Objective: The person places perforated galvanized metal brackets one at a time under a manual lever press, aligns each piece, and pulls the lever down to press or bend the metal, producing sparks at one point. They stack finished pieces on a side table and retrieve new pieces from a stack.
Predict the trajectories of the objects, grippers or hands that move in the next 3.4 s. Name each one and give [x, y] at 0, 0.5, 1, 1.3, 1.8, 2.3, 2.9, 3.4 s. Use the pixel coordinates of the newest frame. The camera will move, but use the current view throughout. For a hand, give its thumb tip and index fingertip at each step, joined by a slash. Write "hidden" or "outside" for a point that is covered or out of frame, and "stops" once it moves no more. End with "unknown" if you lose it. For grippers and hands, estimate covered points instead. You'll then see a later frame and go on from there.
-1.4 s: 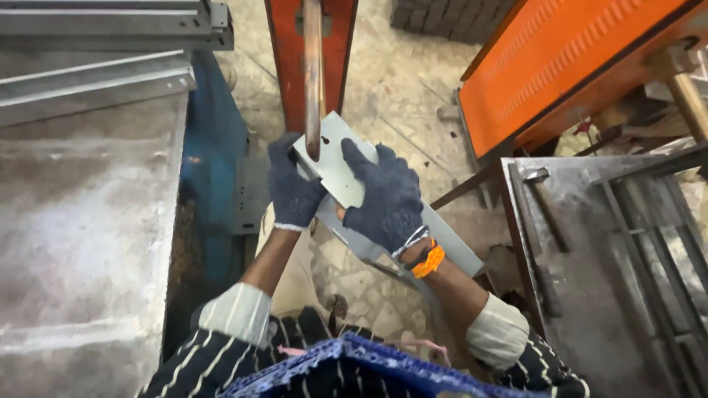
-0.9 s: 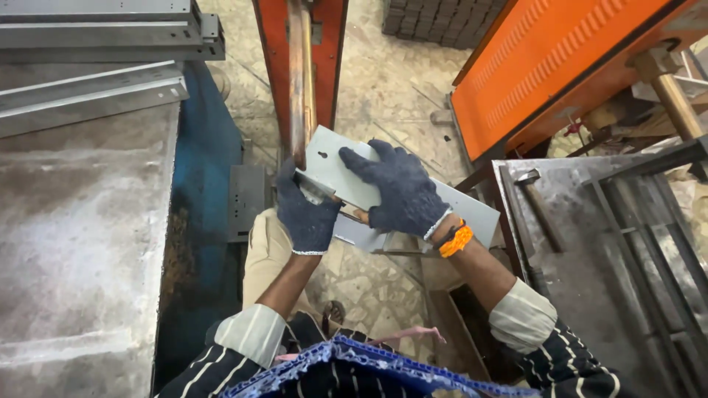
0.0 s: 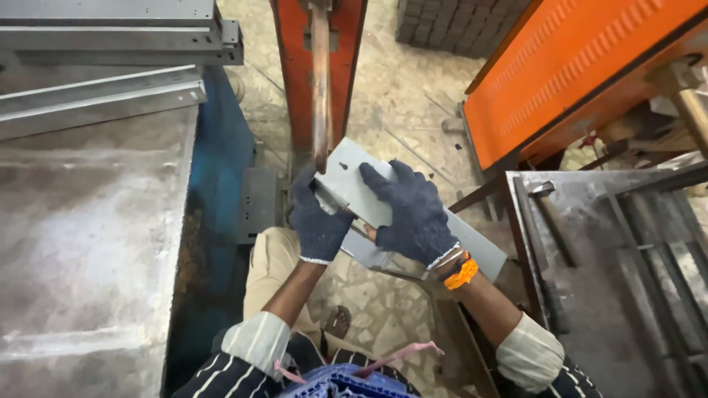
grey sheet-metal bracket frame with keyhole slot: [387, 210] [381, 232] [380, 235] [384, 226] [389, 219] [386, 213] [379, 231] [363, 239]
left hand: [355, 199]/[313, 165] [350, 215]/[317, 173] [351, 216]/[319, 174] [350, 205]/[317, 166] [358, 203]/[319, 167] [358, 201]/[317, 169] [354, 206]/[321, 166] [344, 219]/[327, 171]
right hand: [369, 228]/[364, 166] [361, 250]/[368, 184] [360, 251]/[366, 186] [361, 240]/[366, 176] [366, 232]/[368, 171] [366, 230]/[365, 168] [353, 241]/[370, 179] [344, 246]/[395, 181]

